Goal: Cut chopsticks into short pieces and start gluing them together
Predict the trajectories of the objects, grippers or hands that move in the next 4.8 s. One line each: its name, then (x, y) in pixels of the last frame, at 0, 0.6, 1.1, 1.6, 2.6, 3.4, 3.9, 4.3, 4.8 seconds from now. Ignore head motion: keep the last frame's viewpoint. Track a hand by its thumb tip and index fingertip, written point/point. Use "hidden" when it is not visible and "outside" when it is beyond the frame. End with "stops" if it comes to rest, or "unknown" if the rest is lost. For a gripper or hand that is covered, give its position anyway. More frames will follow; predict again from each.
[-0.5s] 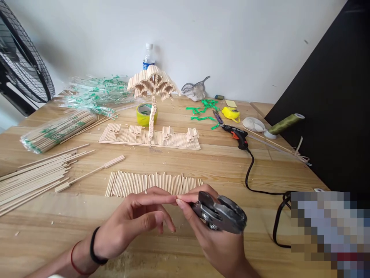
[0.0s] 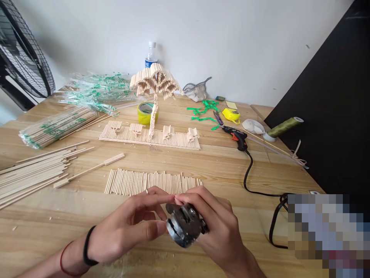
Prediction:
grey metal pipe cutter: (185, 224) (182, 211) (198, 209) (200, 208) (192, 211) (200, 210) (193, 209) (199, 207) (212, 189)
left hand: (171, 227)/(186, 205) (168, 227)/(176, 220) (167, 225)/(180, 207) (165, 226)/(180, 200) (166, 233)/(181, 200) (162, 230)/(184, 200) (162, 233)/(185, 200) (163, 234)/(186, 199) (160, 229)/(185, 191)
right hand: (184, 202)/(176, 203) (185, 203)/(177, 204) (182, 201)/(181, 203) (185, 200)/(178, 200) (182, 203)/(180, 205) (186, 201)/(179, 202) (185, 203)/(181, 203) (180, 201)/(181, 204) (187, 193)/(183, 201)

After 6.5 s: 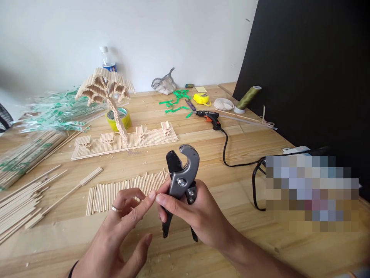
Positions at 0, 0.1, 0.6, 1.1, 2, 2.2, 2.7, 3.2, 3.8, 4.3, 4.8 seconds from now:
left hand: (141, 228)/(156, 195) (139, 226)/(157, 194) (138, 225)/(160, 195) (142, 227)/(151, 189) (142, 231)/(156, 196) (142, 229)/(157, 195) (141, 230)/(157, 196) (141, 228)/(160, 194) (141, 226)/(156, 193) (144, 232)/(158, 196) (141, 227)/(158, 195)
right hand: (156, 195)/(154, 202) (156, 196)/(155, 202) (154, 201)/(158, 201) (157, 196)/(162, 202) (155, 197)/(154, 201) (155, 196)/(156, 202) (155, 197)/(157, 202) stops

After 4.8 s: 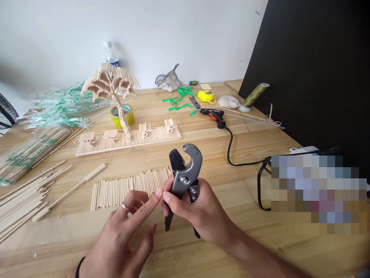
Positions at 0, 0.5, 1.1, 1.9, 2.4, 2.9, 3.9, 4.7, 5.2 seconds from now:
grey metal pipe cutter: (184, 180) (185, 181) (186, 180) (185, 181) (188, 181) (184, 186) (182, 187) (184, 189) (186, 178)
left hand: (144, 223)/(162, 193) (149, 223)/(161, 189) (148, 225)/(163, 192) (147, 224)/(163, 192) (149, 234)/(156, 192) (139, 241)/(155, 195) (137, 248)/(161, 199) (134, 254)/(158, 202) (137, 210)/(136, 226)
right hand: (158, 196)/(163, 199) (160, 196)/(163, 200) (161, 191)/(163, 197) (160, 199)/(166, 201) (162, 190)/(161, 190) (158, 196)/(158, 201) (160, 200)/(160, 203) (161, 199)/(159, 203) (166, 182)/(170, 196)

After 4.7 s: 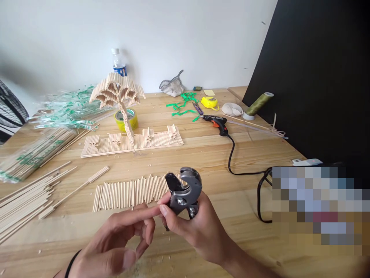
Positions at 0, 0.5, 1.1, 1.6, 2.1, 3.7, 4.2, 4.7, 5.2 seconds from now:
grey metal pipe cutter: (184, 197) (187, 186) (175, 204) (177, 202) (168, 199) (185, 214) (191, 198) (198, 183) (207, 162)
stick measuring jig with thick ends: (75, 192) (75, 192) (75, 192) (75, 192) (75, 192) (75, 192) (75, 192) (77, 188) (117, 205)
wooden chopstick: hidden hidden hidden hidden hidden (138, 240) (145, 221) (152, 204) (164, 178)
left hand: (134, 258)/(159, 208) (138, 215)/(136, 230) (128, 188)/(132, 195) (20, 226)/(25, 222) (7, 236)/(20, 229) (99, 240)/(111, 224) (9, 230)/(17, 226) (86, 180)/(89, 184) (133, 198)/(138, 200)
right hand: (161, 206)/(159, 209) (167, 189)/(170, 203) (150, 219)/(149, 212) (154, 216)/(167, 227) (153, 210)/(160, 220) (154, 218)/(158, 215) unknown

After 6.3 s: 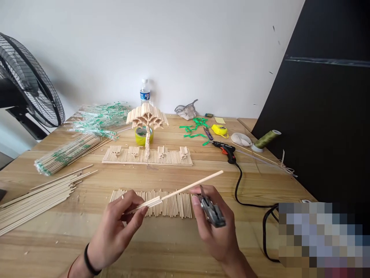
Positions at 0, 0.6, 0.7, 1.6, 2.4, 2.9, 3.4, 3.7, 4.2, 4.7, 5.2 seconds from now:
grey metal pipe cutter: (212, 210) (177, 229) (176, 227) (175, 223) (196, 207) (176, 214) (144, 213) (140, 206) (141, 206) (142, 210) (149, 215)
stick measuring jig with thick ends: (132, 211) (144, 226) (145, 225) (145, 232) (108, 181) (95, 190) stops
wooden chopstick: (184, 189) (206, 220) (204, 219) (195, 208) (205, 194) (180, 201) (147, 183) (142, 180) (145, 183) (145, 185) (148, 185)
left hand: (146, 207)/(142, 219) (156, 227)/(159, 234) (157, 228)/(158, 235) (158, 230)/(155, 243) (118, 178)/(115, 180) (124, 184)/(129, 187) (143, 204)/(147, 215) (136, 195)/(142, 207) (148, 201)/(146, 207) (152, 211)/(145, 211) (152, 209)/(144, 214)
right hand: (195, 201)/(191, 196) (178, 218)/(171, 207) (178, 217)/(171, 207) (180, 212)/(176, 216) (194, 206)/(195, 215) (181, 215)/(180, 221) (156, 210)/(153, 205) (155, 204)/(150, 201) (155, 206)/(152, 201) (153, 211)/(152, 205) (168, 218)/(162, 210)

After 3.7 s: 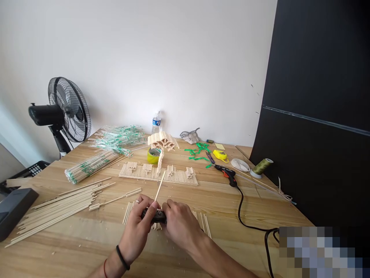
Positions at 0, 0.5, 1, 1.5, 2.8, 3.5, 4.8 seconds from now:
grey metal pipe cutter: (156, 215) (157, 216) (158, 219) (164, 224) (193, 234) (206, 215) (200, 209)
wooden chopstick: (158, 192) (160, 195) (161, 196) (164, 197) (180, 214) (192, 233) (187, 233)
left hand: (158, 201)/(160, 214) (166, 208)/(162, 216) (171, 216)/(162, 219) (170, 215)/(161, 221) (175, 226)/(174, 243) (154, 211)/(156, 208) (135, 192)/(134, 192)
right hand: (168, 217)/(163, 214) (168, 218)/(164, 215) (167, 222)/(165, 217) (180, 231)/(175, 222) (185, 238)/(183, 239) (191, 218)/(189, 234) (189, 217)/(188, 228)

